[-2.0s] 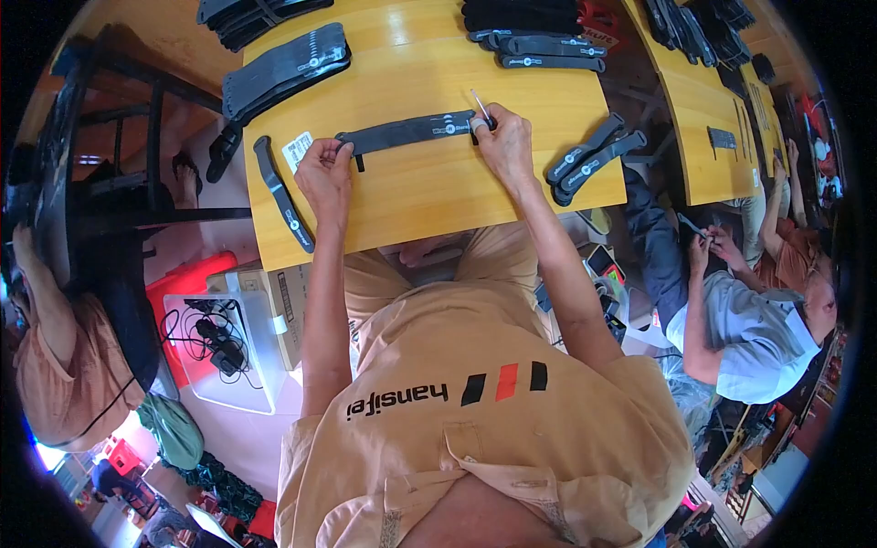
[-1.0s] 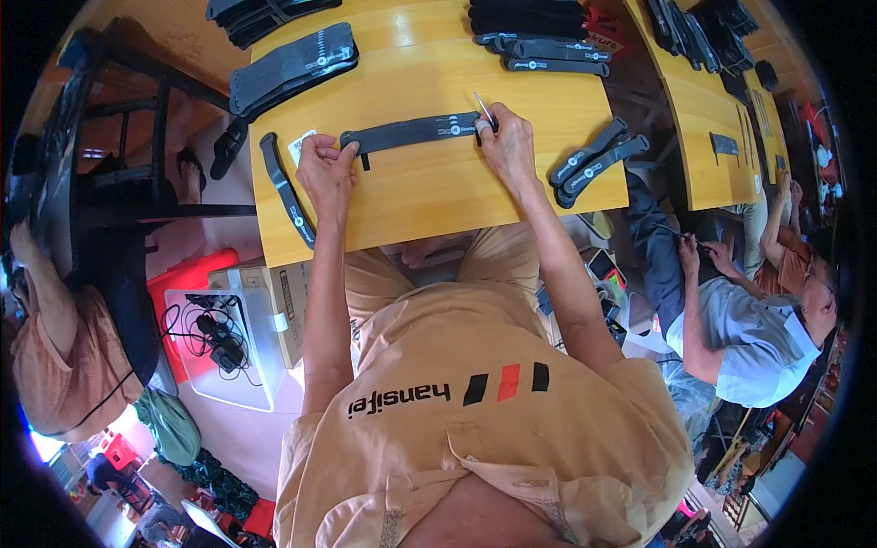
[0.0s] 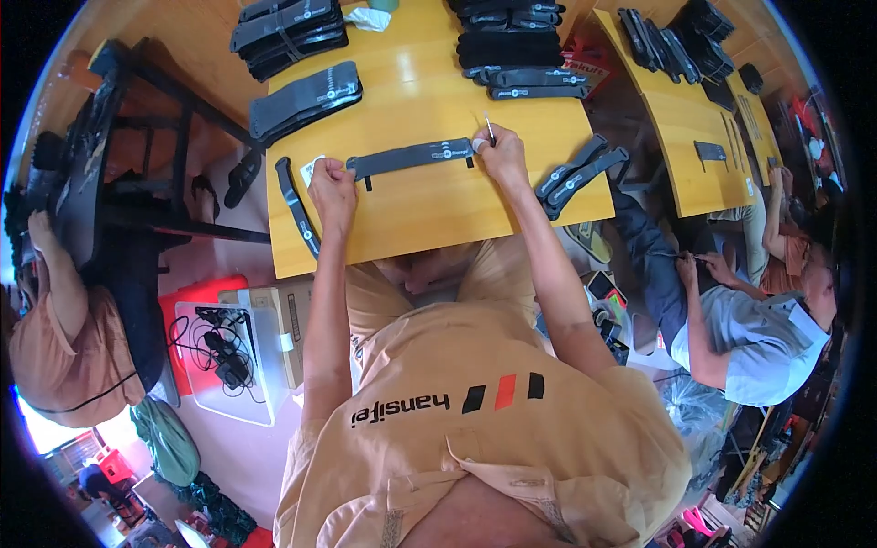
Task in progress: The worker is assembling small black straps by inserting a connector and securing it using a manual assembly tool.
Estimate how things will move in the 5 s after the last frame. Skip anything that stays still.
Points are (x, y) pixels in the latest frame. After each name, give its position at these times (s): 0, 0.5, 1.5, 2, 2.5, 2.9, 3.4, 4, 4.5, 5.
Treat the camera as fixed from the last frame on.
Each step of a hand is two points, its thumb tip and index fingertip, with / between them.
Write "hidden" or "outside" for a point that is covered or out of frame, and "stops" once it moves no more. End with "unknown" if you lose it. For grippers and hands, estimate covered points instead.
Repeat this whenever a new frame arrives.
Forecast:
orange-handled awl: (492, 140) (498, 140) (485, 136) (458, 131) (458, 128) (441, 176) (410, 264) (438, 233) (431, 249) (439, 259)
bundle of black straps: (296, 207) (296, 207) (296, 207) (296, 207) (296, 207) (292, 219) (348, 214) (327, 199) (315, 202) (308, 211)
left hand: (355, 170)/(345, 171) (455, 188)/(434, 148) (471, 194)/(448, 148) (434, 189)/(407, 146) (358, 188)/(318, 161) (301, 226)/(283, 228) (366, 221)/(361, 212) (371, 207)/(381, 195) (380, 211)/(379, 191) (381, 215)/(376, 193)
right hand: (479, 139)/(481, 142) (479, 138)/(478, 140) (471, 141)/(476, 136) (464, 136)/(464, 134) (467, 136)/(468, 131) (463, 155)/(460, 145) (383, 270)/(389, 243) (444, 238)/(417, 209) (433, 251)/(413, 195) (431, 248)/(412, 198)

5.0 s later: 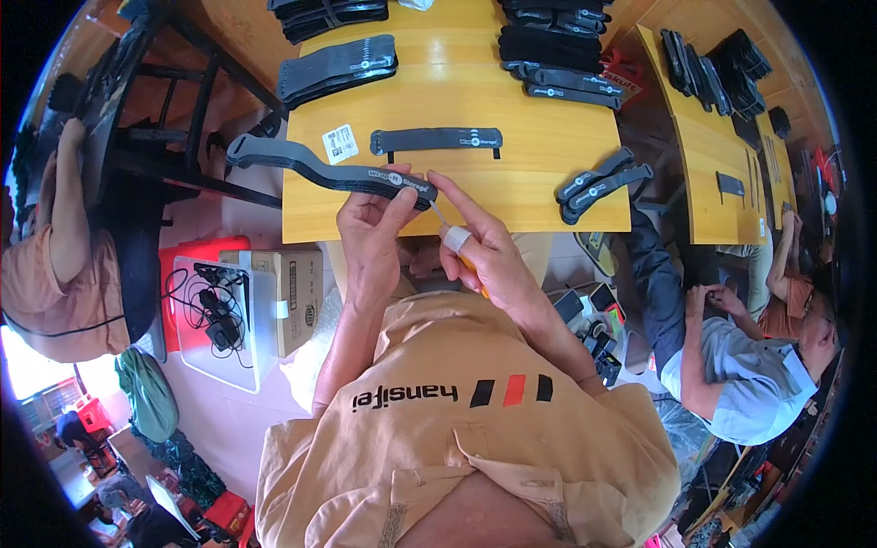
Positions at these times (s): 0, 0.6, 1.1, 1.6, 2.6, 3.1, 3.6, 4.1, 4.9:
orange-handled awl: (456, 244) (459, 251) (458, 253) (455, 244) (458, 226) (450, 227) (451, 235) (484, 222) (507, 240)
bundle of black straps: (332, 174) (325, 205) (344, 258) (386, 295) (366, 162) (389, 150) (380, 165) (401, 168) (471, 213)
left hand: (404, 191)/(401, 168) (421, 199)/(408, 171) (427, 209)/(416, 184) (434, 217)/(425, 195) (409, 194)/(418, 188) (424, 190)/(429, 193) (428, 214)/(428, 231) (428, 206)/(428, 233) (466, 262)/(465, 284)
right hand: (450, 232)/(437, 179) (447, 228)/(436, 178) (450, 224)/(433, 182) (449, 225)/(442, 179) (456, 235)/(430, 204) (454, 231)/(433, 201) (455, 238)/(432, 213) (468, 223)/(449, 205) (497, 256)/(505, 269)

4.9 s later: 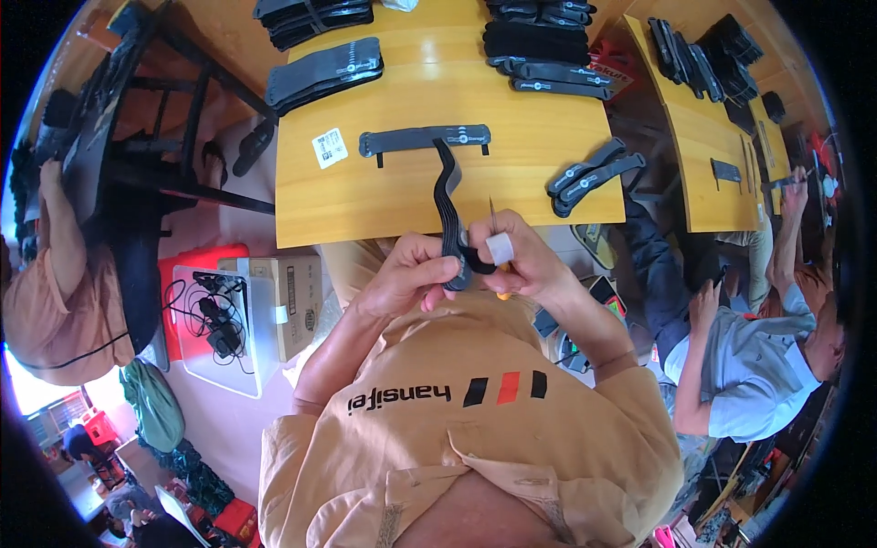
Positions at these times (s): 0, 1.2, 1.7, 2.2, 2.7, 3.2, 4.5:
orange-handled awl: (496, 236) (650, 118) (646, 139) (641, 161) (522, 211) (525, 171) (517, 141)
bundle of black straps: (447, 208) (422, 282) (299, 204) (297, 196) stops
black strap with white logo: (477, 260) (581, 130) (609, 40) (513, 113) (415, 233) (424, 180) (431, 148)
left hand: (456, 260)/(457, 281) (338, 362)/(336, 369) (312, 236)/(329, 260) (364, 262)/(380, 279) (411, 221)/(428, 221) (366, 185)/(370, 178) (371, 150)/(366, 151)
right hand: (487, 252)/(496, 265) (682, 35)/(690, 60) (634, 59)/(623, 64) (589, 162)/(588, 144) (489, 220)/(487, 205) (495, 177)/(493, 172) (492, 146)/(492, 143)

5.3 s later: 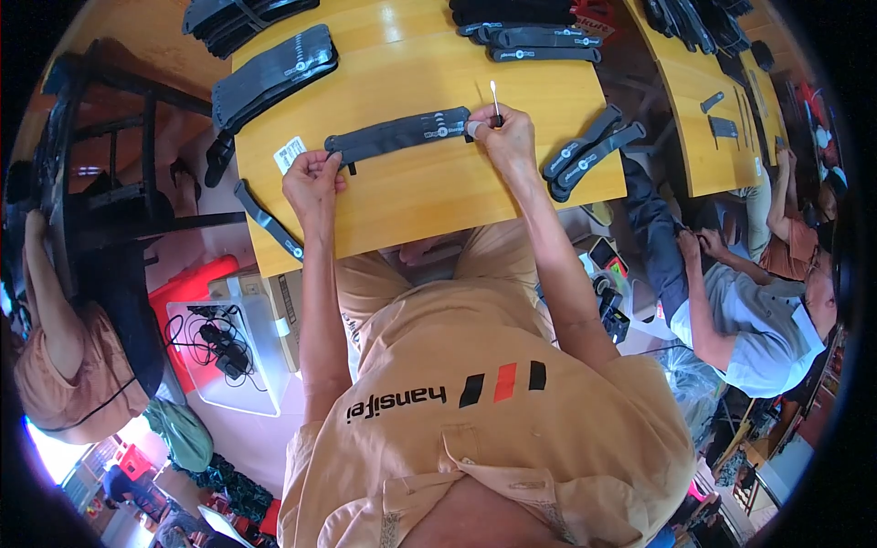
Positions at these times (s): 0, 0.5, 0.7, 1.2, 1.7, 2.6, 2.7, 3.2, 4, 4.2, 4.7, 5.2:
left hand: (336, 153)/(332, 156) (336, 152)/(331, 156) (337, 152)/(332, 155) (336, 150)/(332, 155) (336, 149)/(330, 155) (317, 148)/(319, 153) (314, 150)/(315, 152) (426, 175)/(400, 126) (435, 179)/(412, 130) (429, 179)/(405, 131) (390, 171)/(347, 135) (292, 233)/(281, 241)
right hand: (471, 126)/(473, 123) (473, 124)/(474, 121) (471, 124)/(473, 120) (472, 123)/(474, 119) (473, 122)/(474, 120) (477, 119)/(476, 117) (479, 118)/(477, 116) (464, 150)/(458, 124) (453, 156)/(452, 123) (457, 151)/(455, 121) (480, 142)/(480, 116) (478, 159)/(475, 135)

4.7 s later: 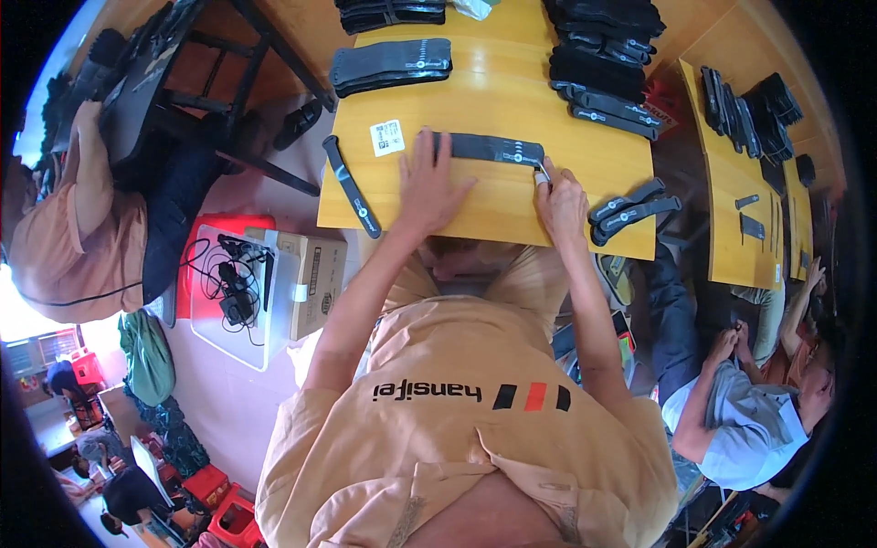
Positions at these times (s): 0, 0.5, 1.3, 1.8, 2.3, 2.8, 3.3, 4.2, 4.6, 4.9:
orange-handled awl: hidden hidden (490, 252) (480, 239) (489, 258) (494, 264) (491, 259) (497, 271) (488, 241) (479, 233)
bundle of black straps: (349, 188) (345, 187) (399, 186) (389, 169) (375, 171) (365, 212) (386, 267) (365, 208) (415, 165) (415, 157)
left hand: (466, 177)/(442, 134) (360, 199)/(345, 203) (431, 202)/(439, 195) (427, 183)/(434, 175) (438, 192)/(436, 174) (457, 207)/(449, 186) (467, 216)/(461, 193) (464, 210)/(458, 194) (448, 196)/(460, 196) (450, 189)/(463, 192)
right hand: (546, 180)/(551, 159) (541, 190)/(545, 170) (469, 223)/(468, 213) (487, 246)/(480, 189) (483, 247)/(475, 192) (485, 235)/(475, 192) (483, 235)/(478, 189) (488, 236)/(477, 195) (494, 246)/(477, 206) (483, 241)/(466, 205)

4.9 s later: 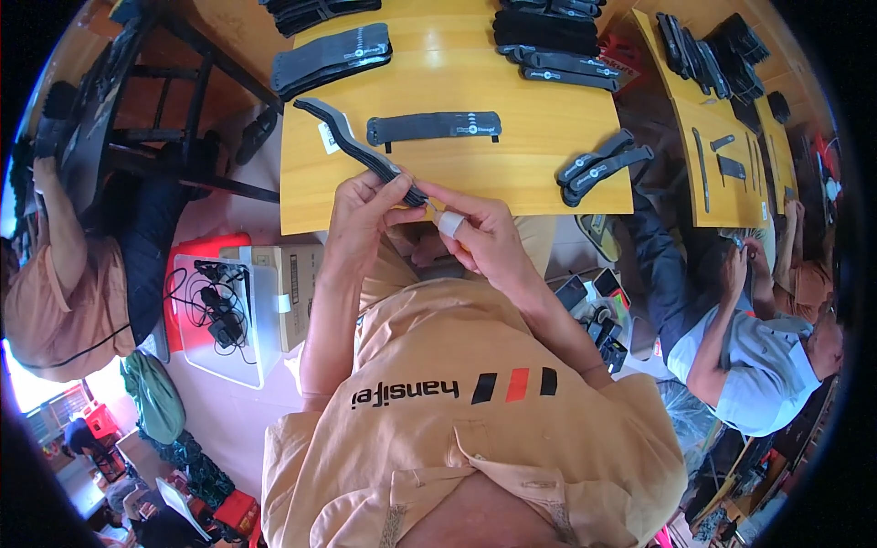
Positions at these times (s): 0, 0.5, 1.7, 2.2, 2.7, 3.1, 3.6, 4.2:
orange-handled awl: (438, 215) (443, 218) (462, 247) (499, 209) (487, 229) (489, 223) (649, 183) (701, 161)
bundle of black straps: (356, 149) (364, 143) (439, 176) (455, 177) (452, 198) (459, 193) (416, 276) (297, 184)
black strap with white logo: hidden hidden hidden (478, 230) (472, 251) (468, 248) (568, 198) (661, 84)
left hand: (400, 175)/(414, 175) (417, 189)/(418, 205) (452, 237)/(455, 253) (447, 211)/(436, 251) (465, 227)/(455, 256) (464, 223)/(457, 252) (352, 314)/(338, 329) (290, 221)/(302, 244)
right hand: (443, 222)/(420, 188) (448, 217)/(424, 187) (461, 260)/(466, 264) (496, 215)/(496, 240) (484, 244)/(491, 259) (466, 235)/(478, 249) (642, 146)/(637, 161) (697, 102)/(686, 100)

